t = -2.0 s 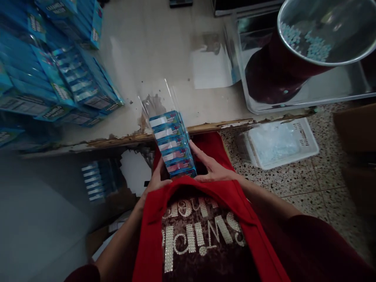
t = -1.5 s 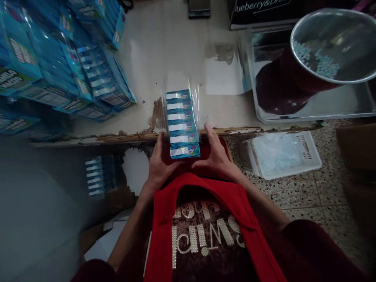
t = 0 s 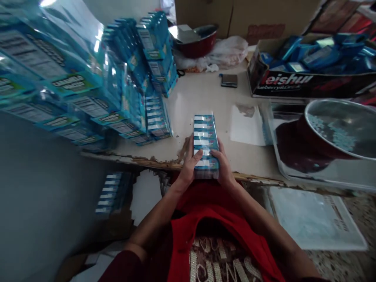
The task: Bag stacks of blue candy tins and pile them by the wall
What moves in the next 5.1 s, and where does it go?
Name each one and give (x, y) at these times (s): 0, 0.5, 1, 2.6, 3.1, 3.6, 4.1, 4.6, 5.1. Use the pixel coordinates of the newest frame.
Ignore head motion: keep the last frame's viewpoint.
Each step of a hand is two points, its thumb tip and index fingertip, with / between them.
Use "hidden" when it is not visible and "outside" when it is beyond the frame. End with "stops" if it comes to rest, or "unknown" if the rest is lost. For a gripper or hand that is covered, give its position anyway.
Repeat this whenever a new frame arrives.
stack of blue candy tins in a clear bag: (205, 143) (144, 96) (149, 97) stops
stack of blue candy tins: (154, 34) (154, 34) (154, 34) (195, 126) (208, 166) (208, 178) stops
clear plastic bag: hidden hidden hidden (246, 124) (241, 110) (221, 120) (214, 119) (212, 123) (214, 127)
left hand: (200, 147)/(195, 132) (171, 114)/(160, 98) (185, 88)/(166, 81) (202, 140)/(175, 127) (200, 180)/(196, 170) (198, 190)/(201, 179) (205, 137)/(206, 128) (202, 141)/(204, 141) (203, 146)/(203, 147)
right hand: (210, 148)/(212, 133) (147, 102)/(148, 101) (245, 140)/(238, 130) (247, 140)/(244, 141) (239, 128)/(241, 130) (219, 139)/(218, 141) (214, 138)/(213, 140) (223, 147)/(223, 149) (228, 153)/(225, 155)

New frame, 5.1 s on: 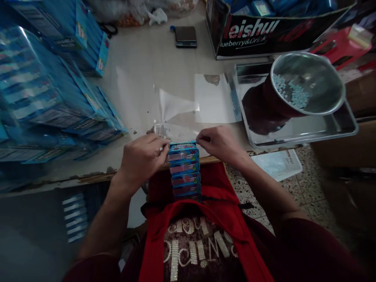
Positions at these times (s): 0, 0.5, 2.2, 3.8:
stack of blue candy tins: (184, 169) (185, 170) (183, 167) (193, 170)
clear plastic bag: (176, 114) (174, 105) (184, 129) (192, 132)
left hand: (168, 143)/(169, 143) (163, 161)/(166, 156) (180, 181)/(175, 187) (181, 178)/(184, 178)
right hand: (200, 140)/(197, 144) (203, 156)/(197, 154) (207, 185)/(206, 186) (213, 169)/(211, 173)

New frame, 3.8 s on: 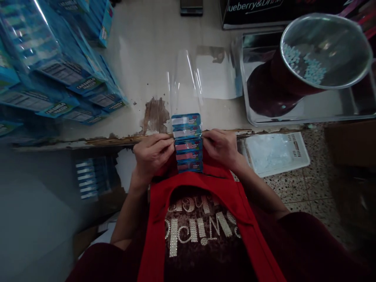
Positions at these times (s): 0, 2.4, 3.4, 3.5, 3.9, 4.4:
stack of blue candy tins: (188, 143) (172, 114) (176, 115) (175, 116) (175, 114) outside
clear plastic bag: (185, 98) (171, 109) (175, 116) (175, 116) (176, 114) outside
left hand: (172, 143)/(175, 143) (171, 148)/(169, 134) (179, 145)/(160, 129) (179, 146)/(159, 128) (171, 136)/(157, 112) unknown
right hand: (204, 138)/(202, 142) (191, 139)/(186, 125) (185, 143)/(184, 134) (186, 144)/(186, 135) (182, 120)/(182, 103) outside

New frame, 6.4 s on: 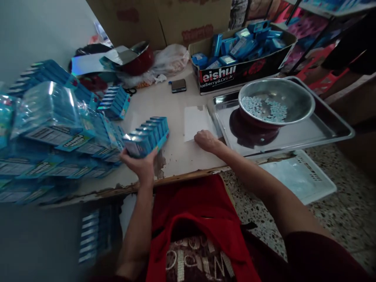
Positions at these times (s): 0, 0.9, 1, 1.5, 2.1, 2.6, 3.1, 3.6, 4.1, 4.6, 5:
clear plastic bag: (197, 123) (197, 122) (195, 122) (166, 133) (164, 135) (163, 138) (162, 137) (154, 134) (152, 131) (154, 132) (149, 132)
right hand: (200, 140)/(198, 141) (194, 139)/(204, 136) (188, 137)/(199, 132) (166, 150)/(169, 143) (166, 151)/(172, 145) (180, 153)/(181, 154) (181, 157)/(180, 159) (174, 168)/(170, 165) (178, 172)/(174, 170) (178, 172)/(175, 173) (179, 174)/(176, 175)

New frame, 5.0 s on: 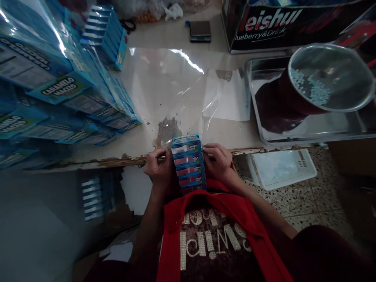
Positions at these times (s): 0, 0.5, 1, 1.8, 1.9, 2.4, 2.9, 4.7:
stack of blue candy tins: (189, 161) (187, 163) (186, 163) (199, 165) (195, 166) (197, 164) (199, 164) (194, 170)
clear plastic bag: (172, 94) (170, 95) (174, 102) (216, 126) (205, 127) (200, 128) (204, 131) (195, 159)
left hand: (166, 150)/(163, 152) (169, 148)/(163, 148) (170, 152)/(169, 157) (185, 166)/(185, 166) (183, 172)/(182, 172) (184, 172)/(181, 169) (186, 175)/(186, 175) (193, 188)/(194, 168)
right hand: (204, 152)/(202, 153) (203, 152)/(200, 152) (204, 152)/(201, 154) (221, 179)/(225, 185) (220, 182)/(225, 188) (217, 178)/(215, 179) (220, 175)/(219, 180) (206, 197)/(209, 165)

